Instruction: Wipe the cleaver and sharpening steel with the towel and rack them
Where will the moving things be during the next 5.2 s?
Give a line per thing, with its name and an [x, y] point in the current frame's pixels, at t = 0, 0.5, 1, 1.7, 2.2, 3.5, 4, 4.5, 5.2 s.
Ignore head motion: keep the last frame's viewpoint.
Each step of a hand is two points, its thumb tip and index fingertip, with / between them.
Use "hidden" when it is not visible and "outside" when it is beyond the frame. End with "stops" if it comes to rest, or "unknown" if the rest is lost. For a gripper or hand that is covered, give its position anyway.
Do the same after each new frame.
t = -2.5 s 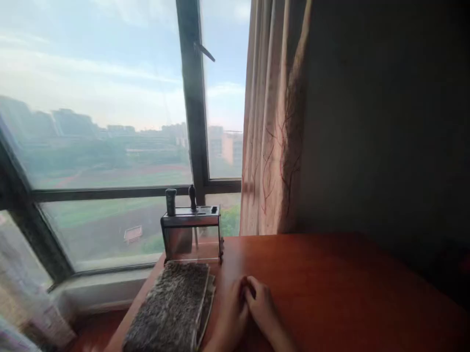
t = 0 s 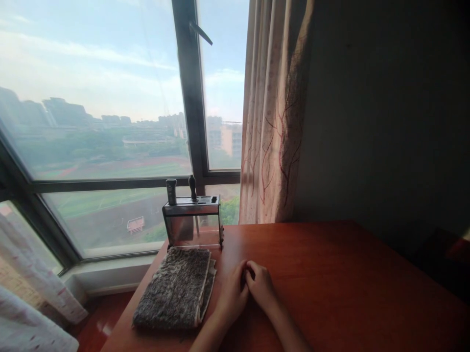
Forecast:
left hand: [245, 283]/[249, 262] [245, 284]/[249, 262] [244, 284]/[249, 262] [244, 283]/[249, 262] [242, 286]/[248, 263] [239, 288]/[246, 263] [239, 287]/[241, 264] [240, 288]/[241, 266] [228, 284]/[231, 265]

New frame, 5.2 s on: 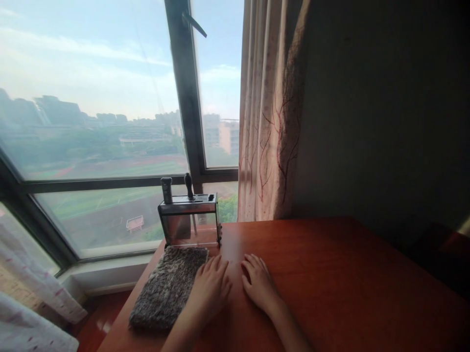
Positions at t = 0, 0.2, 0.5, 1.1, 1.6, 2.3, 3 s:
gray folded towel: [170, 286] [170, 286] [177, 286] [232, 293] [235, 292] [230, 293] [230, 293]
clear knife rack with metal top: [189, 221] [189, 221] [189, 221] [189, 221] [189, 221] [190, 221] [222, 220]
left hand: [225, 282]/[229, 263] [196, 272]/[200, 255] [180, 278]/[184, 258] [234, 285]/[235, 264] [226, 272]/[225, 255] [168, 217]/[160, 206] [202, 221]/[197, 205]
right hand: [246, 275]/[240, 264] [246, 276]/[240, 264] [246, 277]/[240, 261] [246, 268]/[244, 253] [248, 268]/[246, 253] [212, 220]/[216, 201] [246, 217]/[246, 203]

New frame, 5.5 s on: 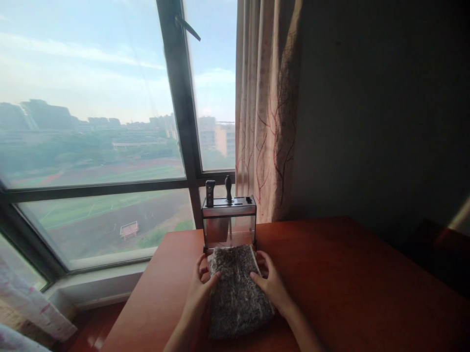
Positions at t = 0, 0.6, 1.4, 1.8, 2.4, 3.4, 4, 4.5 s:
gray folded towel: [238, 290] [238, 287] [228, 281] [242, 293] [243, 285] [242, 286] [240, 291] [239, 290]
black-handled cleaver: [215, 221] [215, 221] [215, 221] [215, 221] [215, 221] [215, 221] [217, 220] [225, 218]
left hand: [219, 270]/[205, 255] [226, 280]/[224, 262] [213, 276]/[219, 269] [225, 283]/[227, 266] [213, 262]/[214, 258] [202, 204]/[199, 199] [217, 181]/[218, 186] [223, 182]/[223, 185]
right hand: [253, 273]/[257, 254] [258, 269]/[256, 251] [260, 260]/[241, 280] [259, 269]/[245, 279] [257, 271]/[246, 277] [254, 271]/[244, 274] [253, 275]/[244, 276] [252, 275]/[243, 275]

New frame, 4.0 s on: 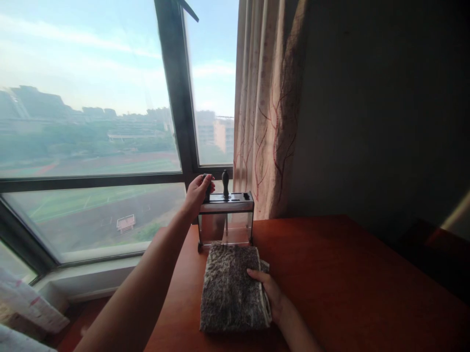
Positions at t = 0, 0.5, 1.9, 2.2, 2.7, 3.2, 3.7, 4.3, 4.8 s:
gray folded towel: [234, 288] [233, 288] [233, 289] [233, 289] [237, 281] [246, 273] [250, 273] [256, 272] [258, 266]
black-handled cleaver: [211, 216] [219, 214] [214, 168] [212, 178] [210, 215] [225, 259] [228, 264] [234, 264] [233, 265]
left hand: [213, 175]/[214, 181] [219, 176]/[219, 180] [195, 109]/[203, 119] [181, 125]/[188, 134] [157, 185]/[167, 187] [175, 243]/[181, 241] [179, 255]/[187, 242] [194, 255]/[209, 257] [195, 264]/[205, 269]
right hand: [248, 272]/[239, 273] [247, 272]/[238, 272] [246, 271]/[238, 271] [246, 271]/[237, 271] [251, 264]/[240, 265] [260, 261]/[247, 254] [262, 259]/[248, 253] [267, 260]/[254, 254] [269, 257]/[256, 250]

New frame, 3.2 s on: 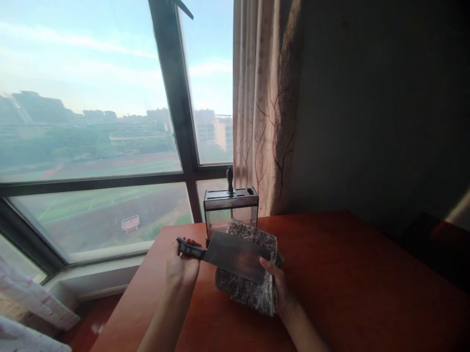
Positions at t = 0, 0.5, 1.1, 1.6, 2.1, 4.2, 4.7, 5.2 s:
gray folded towel: [248, 269] [252, 269] [258, 268] [260, 263] [264, 257] hidden [255, 270] [251, 274]
black-handled cleaver: [228, 256] [230, 261] [237, 260] [236, 262] [234, 247] [251, 266] stops
left hand: [178, 241]/[183, 240] [182, 253]/[189, 240] [196, 253]/[211, 254] [198, 262]/[208, 266] [199, 262]/[208, 262] [209, 266]/[219, 260] stops
right hand: [261, 258]/[248, 251] [263, 255]/[250, 250] [269, 256]/[256, 251] [270, 253]/[258, 247] [281, 247]/[266, 240] unknown

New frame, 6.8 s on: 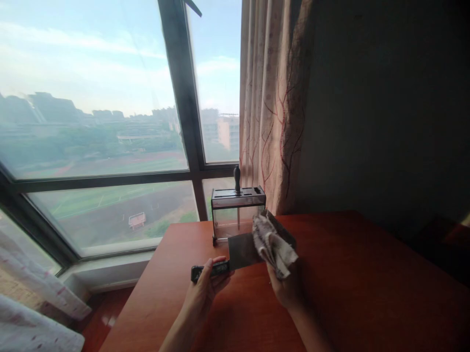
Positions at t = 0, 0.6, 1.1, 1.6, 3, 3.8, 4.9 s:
gray folded towel: [274, 244] [250, 260] [271, 249] [245, 269] [250, 271] [252, 258] [260, 254]
black-handled cleaver: [242, 252] [206, 276] [238, 258] [288, 257] [208, 270] [208, 270] [214, 270]
left hand: [214, 259]/[222, 257] [223, 264]/[228, 261] [219, 263]/[228, 260] [221, 272]/[225, 265] [214, 258]/[224, 258] [214, 260]/[224, 259] [219, 262]/[227, 258]
right hand: [270, 264]/[273, 243] [243, 294]/[236, 257] [266, 268]/[264, 241] [238, 311]/[231, 267] [253, 293]/[248, 264] [256, 288]/[245, 257] [258, 284]/[251, 251]

